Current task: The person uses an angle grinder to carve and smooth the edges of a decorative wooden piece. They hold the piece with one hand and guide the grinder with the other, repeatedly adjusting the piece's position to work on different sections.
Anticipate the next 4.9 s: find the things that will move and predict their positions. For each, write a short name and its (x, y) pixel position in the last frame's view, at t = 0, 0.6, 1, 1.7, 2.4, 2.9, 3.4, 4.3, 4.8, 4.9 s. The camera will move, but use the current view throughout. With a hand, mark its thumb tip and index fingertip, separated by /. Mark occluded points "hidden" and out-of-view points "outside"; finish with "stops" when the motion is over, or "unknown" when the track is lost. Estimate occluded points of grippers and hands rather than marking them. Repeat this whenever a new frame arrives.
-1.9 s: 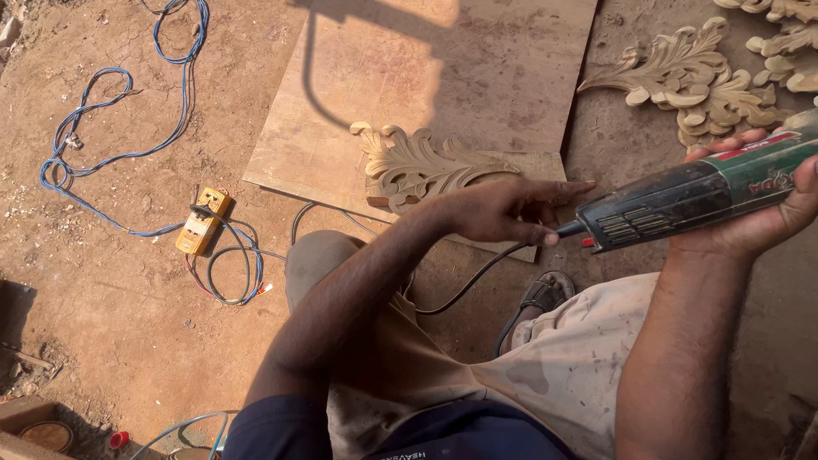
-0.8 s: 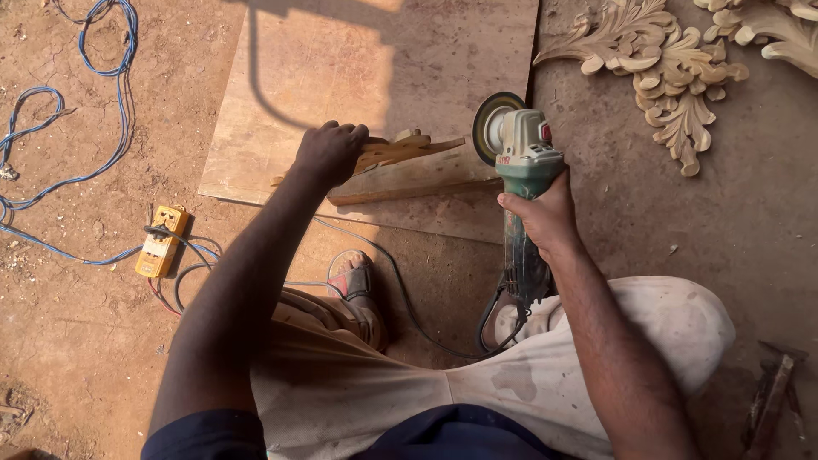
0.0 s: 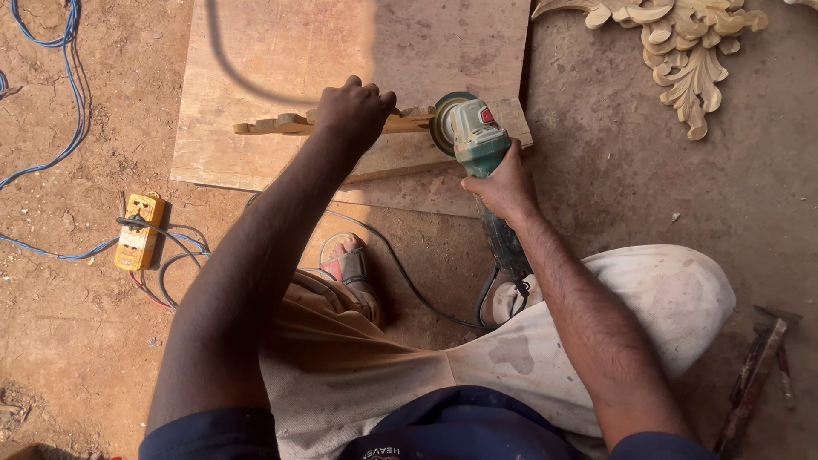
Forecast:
green angle grinder: (489, 172) (483, 176) (491, 173) (494, 171) (498, 176) (511, 173) (508, 178) (496, 204) (477, 222) (472, 225)
carved wooden leaf piece: (339, 124) (333, 121) (339, 126) (358, 137) (371, 138) (380, 141) (381, 142) (355, 147) stops
left hand: (382, 116)/(382, 102) (381, 120)/(384, 101) (388, 124)/(391, 100) (400, 144)/(404, 99) (420, 128)/(412, 108) (423, 120)/(414, 107) (425, 127)/(417, 111) (358, 154)/(364, 149) (364, 190)/(380, 182) (364, 191)/(382, 184)
right hand: (465, 184)/(505, 142) (458, 181)/(489, 146) (465, 177)/(504, 139) (468, 178)/(510, 139) (474, 185)/(520, 143) (488, 186)/(537, 138) (487, 189)/(530, 144) (484, 226)/(517, 173) (473, 243)/(496, 191) (470, 246)/(491, 192)

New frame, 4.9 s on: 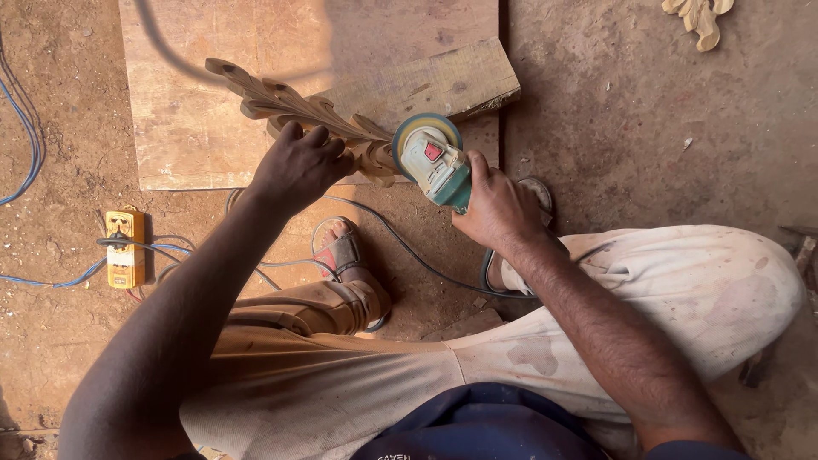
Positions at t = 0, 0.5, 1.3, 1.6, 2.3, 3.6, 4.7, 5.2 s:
green angle grinder: (458, 192) (450, 198) (451, 199) (486, 171) (450, 164) (450, 172) (468, 156) (500, 134)
carved wooden leaf piece: (311, 118) (309, 115) (308, 117) (319, 128) (295, 116) (301, 116) (319, 125) (316, 88)
left hand: (331, 170)/(350, 158) (337, 176)/(353, 164) (332, 166)/(350, 155) (311, 141)/(320, 130) (313, 118)/(317, 110) (313, 116)/(315, 107) (352, 131)/(336, 110) (329, 114)/(325, 91)
right hand: (458, 216)/(475, 151) (450, 222)/(466, 154) (451, 223)/(467, 157) (472, 198)/(503, 139) (432, 186)/(463, 127) (432, 172)/(447, 148) (451, 152)/(462, 130) (485, 126)/(502, 97)

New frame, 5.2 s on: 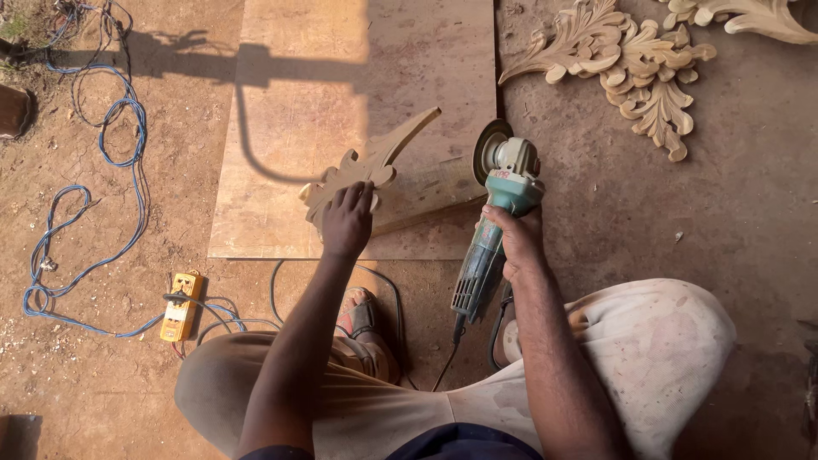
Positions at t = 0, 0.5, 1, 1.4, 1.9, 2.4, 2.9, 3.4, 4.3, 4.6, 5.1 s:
green angle grinder: (501, 215) (528, 211) (527, 208) (527, 216) (455, 226) (449, 229) stops
carved wooden leaf piece: (362, 179) (358, 195) (361, 201) (338, 163) (312, 159) (322, 162) (313, 164) (307, 166) (318, 181) (326, 185) (328, 182)
left hand: (369, 198)/(368, 182) (400, 227)/(388, 177) (401, 205)/(388, 168) (357, 167)/(337, 159) (329, 170)/(305, 164) (332, 173)/(309, 167) (340, 173)/(315, 166) (338, 172)/(316, 163) (362, 172)/(351, 165) (368, 173)/(361, 168) (372, 179)/(362, 171)
right hand: (487, 207)/(503, 187) (520, 194)/(532, 183) (515, 201)/(533, 189) (513, 205)/(524, 189) (434, 231)/(444, 196) (437, 230)/(438, 210) (427, 236)/(438, 199) (435, 223)/(441, 207) (430, 226)/(466, 186) stops

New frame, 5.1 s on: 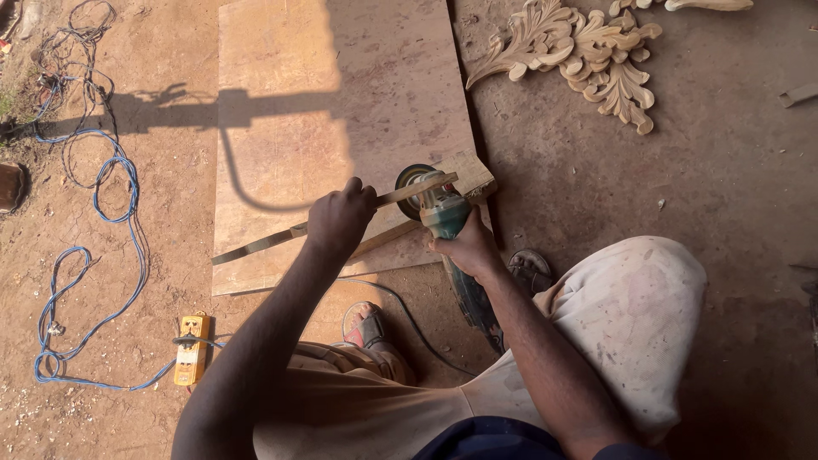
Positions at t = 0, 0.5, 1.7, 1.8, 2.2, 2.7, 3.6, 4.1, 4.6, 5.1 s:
green angle grinder: (451, 240) (447, 241) (449, 233) (447, 235) (460, 225) (479, 222) (464, 230) stops
carved wooden leaf piece: (335, 217) (335, 214) (329, 201) (331, 200) (329, 184) (332, 174) (332, 190) (316, 180) (326, 188) (328, 192)
left hand: (375, 209)/(365, 203) (370, 207)/(357, 204) (354, 204)/(333, 202) (355, 204)/(335, 202) (334, 196)/(308, 196) (330, 184)/(301, 186) (347, 201)/(324, 196) (319, 192)/(289, 191) (343, 188)/(310, 195) (349, 196)/(319, 200)
right hand: (431, 244)/(459, 204) (429, 247)/(448, 209) (432, 241)/(443, 203) (429, 243)/(442, 203) (443, 226)/(447, 213) (459, 224)/(480, 192) (445, 237)/(460, 193) (455, 226)/(451, 216) (443, 233)/(468, 188) (447, 229)/(466, 191)

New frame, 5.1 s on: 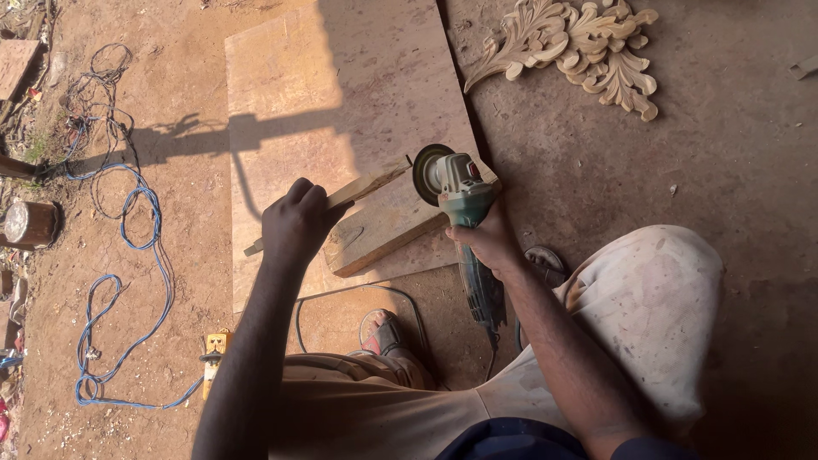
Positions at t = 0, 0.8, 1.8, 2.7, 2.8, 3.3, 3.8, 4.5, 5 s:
green angle grinder: (470, 227) (465, 227) (487, 224) (489, 199) (490, 195) (512, 173) (501, 188) (455, 225) (450, 229)
carved wooden leaf piece: (330, 204) (358, 213) (323, 188) (358, 213) (358, 213) (372, 213) (324, 224) (305, 228) (296, 217)
left hand: (350, 206)/(321, 212) (383, 211)/(360, 216) (307, 198)/(295, 195) (309, 183)/(326, 208) (327, 177)/(331, 205) (405, 214)/(381, 192) (342, 216)/(348, 216) (335, 209)/(339, 209) (334, 204)/(338, 205)
right hand: (450, 231)/(467, 192) (450, 240)/(484, 188) (482, 221)/(471, 214) (481, 190)/(480, 174) (482, 186)/(483, 171) (504, 164)/(505, 159) (480, 185)/(496, 156) (432, 232)/(454, 197) (431, 238)/(445, 199)

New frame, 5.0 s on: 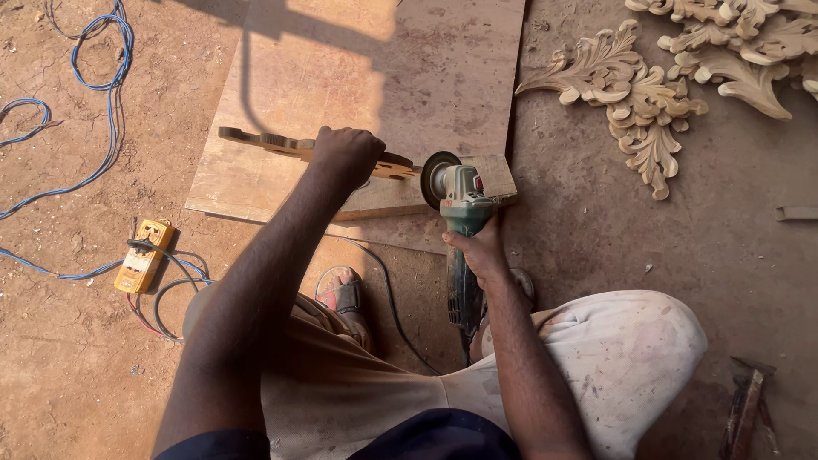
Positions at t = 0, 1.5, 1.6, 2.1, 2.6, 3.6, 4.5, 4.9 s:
green angle grinder: (465, 236) (479, 229) (476, 230) (483, 230) (489, 231) (507, 232) (503, 231) (500, 231)
carved wooden leaf piece: (322, 152) (332, 152) (331, 149) (340, 152) (361, 148) (391, 153) (375, 149) (358, 146)
left hand: (371, 159)/(372, 162) (388, 166)/(388, 161) (392, 168)/(389, 161) (401, 170)/(395, 164) (419, 173)/(416, 163) (446, 186)/(447, 166) (434, 178)/(431, 162) (418, 172)/(411, 161)
right hand: (446, 237)/(471, 206) (460, 230)/(487, 197) (456, 232)/(483, 196) (470, 226)/(482, 211) (474, 229)/(490, 210) (485, 234)/(519, 206) (482, 232)/(514, 204) (484, 227)/(507, 204)

